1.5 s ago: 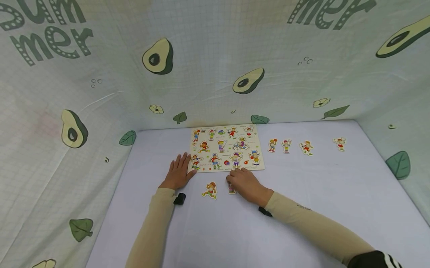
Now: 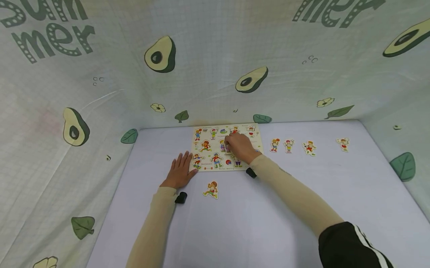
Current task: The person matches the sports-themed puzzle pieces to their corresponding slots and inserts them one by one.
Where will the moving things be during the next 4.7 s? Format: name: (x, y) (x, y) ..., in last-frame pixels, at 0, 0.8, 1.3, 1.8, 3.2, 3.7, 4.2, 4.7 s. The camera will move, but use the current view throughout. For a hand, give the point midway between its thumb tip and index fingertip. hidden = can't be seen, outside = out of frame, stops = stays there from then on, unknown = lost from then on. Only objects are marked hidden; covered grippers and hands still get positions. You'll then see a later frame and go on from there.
running child puzzle piece: (212, 190) (212, 190) (212, 190) (212, 190) (212, 190) (211, 190) (214, 170) (216, 158)
right hand: (227, 147) (224, 144) (222, 145) (223, 146) (211, 193) (212, 188) (214, 171) (215, 157)

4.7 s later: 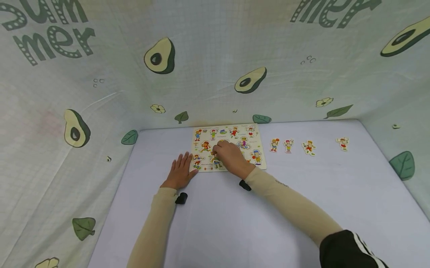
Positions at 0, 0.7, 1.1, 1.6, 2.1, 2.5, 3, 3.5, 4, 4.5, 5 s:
running child puzzle piece: (216, 158) (209, 149) (206, 148) stops
right hand: (215, 157) (209, 147) (206, 146) (204, 146) (208, 144) (222, 145) (259, 144) (282, 144) (279, 146) stops

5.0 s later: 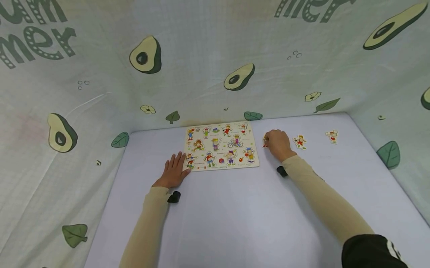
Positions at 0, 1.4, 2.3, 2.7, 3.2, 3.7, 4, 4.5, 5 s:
puzzle piece of child with orange ball: (266, 141) (229, 134) (200, 136) (193, 135) (190, 135) stops
right hand: (269, 141) (229, 133) (200, 136) (194, 135) (191, 135) (190, 135) (190, 135) (190, 138) (202, 133)

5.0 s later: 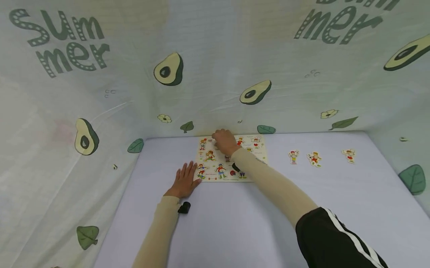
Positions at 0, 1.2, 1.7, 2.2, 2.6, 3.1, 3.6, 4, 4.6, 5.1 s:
puzzle piece of child in green top: (294, 156) (294, 156) (294, 156) (294, 158) (293, 158) (280, 152) (257, 147) (239, 147) (226, 145) (220, 145)
right hand: (215, 142) (273, 151) (297, 158) (298, 159) (297, 158) (283, 151) (258, 145) (240, 145) (225, 144) (220, 143)

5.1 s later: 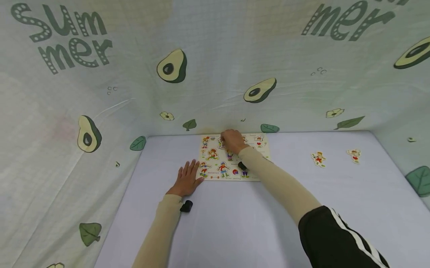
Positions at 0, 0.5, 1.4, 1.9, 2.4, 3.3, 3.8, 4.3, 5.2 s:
soccer player puzzle piece: (319, 159) (319, 159) (319, 159) (319, 159) (319, 159) (319, 159) (320, 158) (317, 158) (284, 149)
right hand: (223, 141) (220, 142) (238, 138) (263, 145) (290, 151) (325, 158) (326, 158) (324, 156) (288, 145)

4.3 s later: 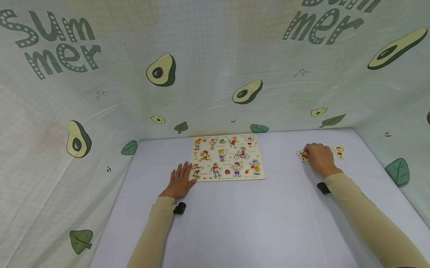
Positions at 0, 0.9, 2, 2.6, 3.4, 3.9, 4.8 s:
soccer player puzzle piece: (304, 156) (272, 147) (236, 143) stops
right hand: (310, 153) (276, 144) (238, 140) (235, 140) (236, 140) (252, 139) (318, 150)

